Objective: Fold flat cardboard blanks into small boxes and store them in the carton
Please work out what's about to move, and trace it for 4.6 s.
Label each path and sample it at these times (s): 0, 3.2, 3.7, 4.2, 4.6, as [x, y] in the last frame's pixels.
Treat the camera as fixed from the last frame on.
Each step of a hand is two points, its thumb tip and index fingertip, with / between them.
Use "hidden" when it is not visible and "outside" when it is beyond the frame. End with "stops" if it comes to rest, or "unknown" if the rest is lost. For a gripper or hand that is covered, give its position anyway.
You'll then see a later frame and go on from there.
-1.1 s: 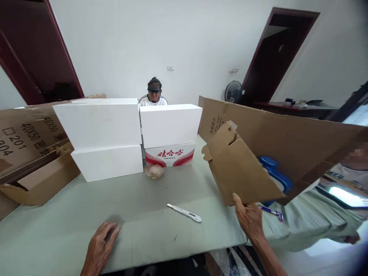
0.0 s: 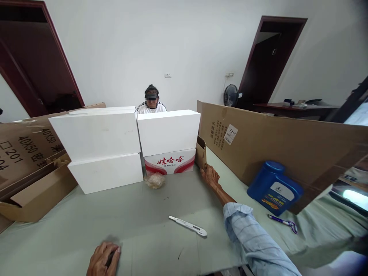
small brown cardboard box: [201, 153] [187, 158] stops
small brown cardboard box: [39, 192] [118, 262] [130, 239] [127, 251] [119, 255]
left hand: [118, 250]/[119, 249] outside outside/[55, 254] outside/[85, 263] outside/[86, 246]
right hand: [202, 169]/[204, 163] [149, 268]/[154, 220] [151, 236]/[152, 213] [157, 217]/[147, 229] [159, 219]/[146, 236]

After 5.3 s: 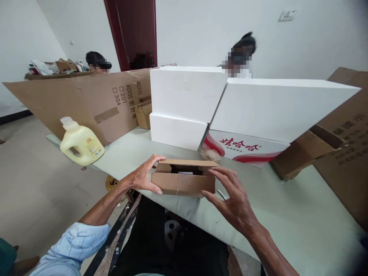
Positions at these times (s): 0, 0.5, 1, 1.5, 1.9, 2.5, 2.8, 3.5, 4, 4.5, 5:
small brown cardboard box: [184, 179] [181, 175] [180, 174] [180, 175] [181, 174] [180, 175] [180, 175] [180, 175] [180, 175] [171, 175] [161, 178]
strip of clear tape: [185, 174] [184, 169] [185, 168] [186, 168] [186, 168] [185, 168] [183, 167] [184, 166] [183, 165] [230, 164] [219, 155]
left hand: [163, 195]/[167, 159] [166, 193]/[169, 161] [167, 168]/[169, 162] [166, 189]/[174, 159] [165, 186]/[175, 160] [165, 187]/[175, 161] [165, 187]/[175, 160] [165, 187]/[175, 160] [164, 189]/[174, 161] [151, 186]/[162, 162] [143, 186]/[153, 165]
right hand: [205, 186]/[208, 170] [188, 174]/[187, 164] [191, 167]/[187, 170] [192, 166]/[187, 166] [190, 165]/[187, 168] [188, 169]/[184, 161] [189, 162]/[184, 164] [186, 167]/[182, 159] [185, 162]/[183, 167] [233, 162]/[231, 163] [221, 155]/[221, 158]

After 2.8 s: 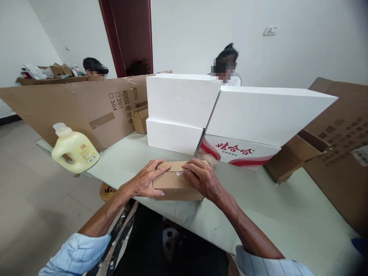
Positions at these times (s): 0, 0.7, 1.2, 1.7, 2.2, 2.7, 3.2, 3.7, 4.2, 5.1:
small brown cardboard box: [177, 181] [177, 181] [178, 182] [169, 181] [158, 184] [159, 186] [160, 187] stops
strip of clear tape: [181, 173] [181, 172] [180, 171] [226, 170] [215, 160] [209, 158] [209, 158] [210, 158] hidden hidden
left hand: [162, 194]/[172, 166] [162, 194]/[172, 165] [161, 196]/[171, 167] [148, 194]/[159, 168] [139, 193]/[149, 172] [141, 195]/[150, 175] [141, 195]/[152, 175] stops
right hand: [186, 168]/[181, 170] [183, 173]/[179, 165] [182, 168]/[180, 173] [229, 167]/[227, 169] [216, 160]/[216, 163] [211, 158]/[210, 159] [209, 158]/[210, 153] [212, 155]/[210, 157] [208, 158]/[204, 156] [205, 161]/[205, 153]

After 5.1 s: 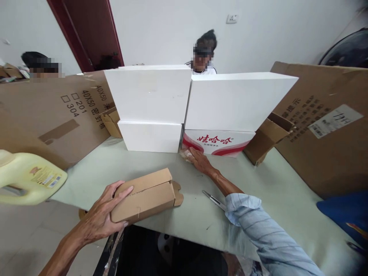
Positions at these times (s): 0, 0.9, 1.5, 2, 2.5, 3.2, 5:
small brown cardboard box: [145, 196] [146, 197] [155, 217] [157, 231] [160, 218] [163, 237] outside
left hand: [121, 214]/[132, 187] [124, 216]/[132, 184] [135, 236]/[131, 199] [124, 255]/[143, 212] [126, 252]/[145, 209] [129, 245]/[113, 200] [148, 198]/[143, 194]
right hand: [188, 156]/[188, 148] [190, 159]/[192, 150] [182, 217]/[185, 191] [198, 258]/[196, 269] [188, 237]/[176, 231] [195, 264]/[196, 246] outside

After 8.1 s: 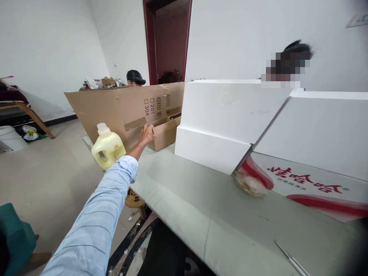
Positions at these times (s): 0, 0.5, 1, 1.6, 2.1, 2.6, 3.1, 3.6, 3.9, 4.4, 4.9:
small brown cardboard box: [163, 134] [153, 142] [159, 188] outside outside [246, 267] [242, 263] [235, 255] [235, 256] [236, 249] [236, 245]
strip of clear tape: hidden hidden hidden outside outside [241, 266] [231, 221] [233, 219] [234, 221] [239, 233] [239, 230]
left hand: [157, 136]/[154, 129] [144, 141]/[145, 142] [140, 167]/[138, 169] [187, 201]/[178, 201] [187, 241]/[191, 201] [187, 255]/[199, 204] [189, 231]/[199, 192] [193, 231]/[207, 203] [194, 233]/[204, 203] [199, 237]/[203, 204] [200, 237]/[206, 204]

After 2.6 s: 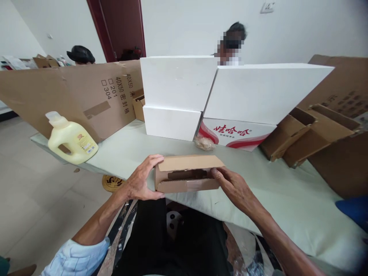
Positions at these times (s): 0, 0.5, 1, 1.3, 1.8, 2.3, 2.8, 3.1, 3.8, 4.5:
small brown cardboard box: [189, 174] [184, 169] [182, 168] [181, 168] [181, 167] [181, 167] [187, 169] [189, 172] [162, 165] [161, 166]
strip of clear tape: [194, 185] [187, 162] [188, 160] [186, 158] [189, 163] [189, 162] [191, 178] [197, 193] [212, 140] [207, 142]
left hand: [163, 194]/[165, 158] [162, 178]/[166, 150] [165, 178]/[172, 156] [166, 180]/[170, 157] [169, 180]/[170, 158] [170, 180]/[171, 157] [172, 181]/[173, 159] [171, 181]/[172, 160] [146, 171]/[152, 155] [144, 175]/[153, 155]
right hand: [213, 168]/[208, 175] [203, 164]/[201, 155] [194, 161]/[191, 155] [194, 157]/[188, 159] [196, 160]/[192, 161] [196, 159]/[192, 160] [203, 184]/[194, 182] [213, 207]/[196, 205] [214, 141]/[214, 143] [207, 142]/[210, 142]

